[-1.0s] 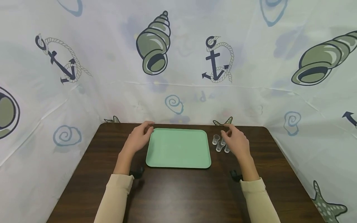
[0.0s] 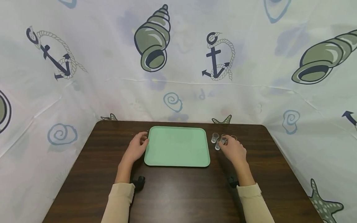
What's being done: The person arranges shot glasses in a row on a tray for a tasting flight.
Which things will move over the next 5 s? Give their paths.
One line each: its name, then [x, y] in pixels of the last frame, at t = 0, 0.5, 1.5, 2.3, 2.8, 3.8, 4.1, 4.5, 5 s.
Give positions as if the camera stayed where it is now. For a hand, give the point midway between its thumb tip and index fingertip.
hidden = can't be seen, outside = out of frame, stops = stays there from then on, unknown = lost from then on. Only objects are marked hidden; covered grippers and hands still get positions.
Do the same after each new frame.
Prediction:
clear shot glass: [219, 145] [219, 145] [218, 146] [219, 146] [219, 145] [209, 137] [206, 136] [199, 136] [189, 136]
left hand: [143, 135] [145, 139] [143, 142] stops
right hand: [216, 140] [215, 141] [214, 143] [214, 143] [215, 142] [203, 134] [199, 133] [193, 132] [184, 131]

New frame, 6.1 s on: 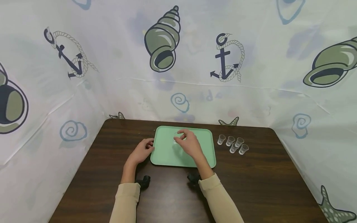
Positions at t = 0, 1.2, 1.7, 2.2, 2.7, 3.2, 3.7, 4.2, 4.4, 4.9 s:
clear shot glass: [177, 139] [166, 140] [164, 141] stops
right hand: [171, 135] [159, 138] [158, 139] [158, 140] [161, 141] [167, 140] [176, 139] [186, 138] [191, 137] [204, 135]

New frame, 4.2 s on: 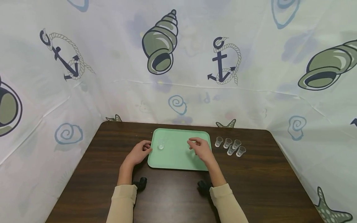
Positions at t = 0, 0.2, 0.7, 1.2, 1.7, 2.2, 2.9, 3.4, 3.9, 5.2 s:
right hand: [183, 140] [189, 139] [201, 137] [210, 136] [214, 138] [214, 138] [214, 139] [214, 139] [214, 139] [208, 137]

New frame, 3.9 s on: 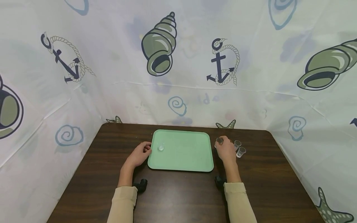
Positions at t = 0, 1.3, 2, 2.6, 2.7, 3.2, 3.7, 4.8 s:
clear shot glass: [218, 142] [213, 142] [205, 140] [197, 142] [195, 142] [187, 143] [179, 144] [170, 146]
right hand: [214, 140] [208, 138] [200, 136] [191, 137] [189, 137] [182, 139] [173, 140] [164, 143]

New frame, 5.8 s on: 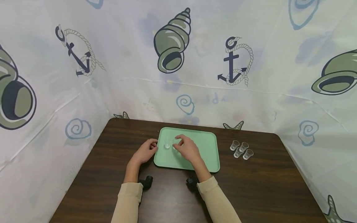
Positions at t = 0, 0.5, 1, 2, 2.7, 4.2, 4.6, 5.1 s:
right hand: [169, 141] [169, 141] [173, 141] [187, 140] [198, 140] [222, 142] [228, 143] [233, 146]

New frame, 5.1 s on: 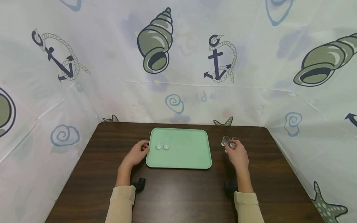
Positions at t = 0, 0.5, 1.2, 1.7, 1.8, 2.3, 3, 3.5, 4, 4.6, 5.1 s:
clear shot glass: [229, 147] [229, 147] [229, 147] [228, 148] [228, 147] [228, 148] [226, 147] [222, 145] [217, 144] [210, 144] [203, 145]
right hand: [223, 143] [224, 144] [224, 144] [224, 144] [223, 144] [223, 144] [222, 143] [219, 142] [213, 140] [206, 140] [198, 140]

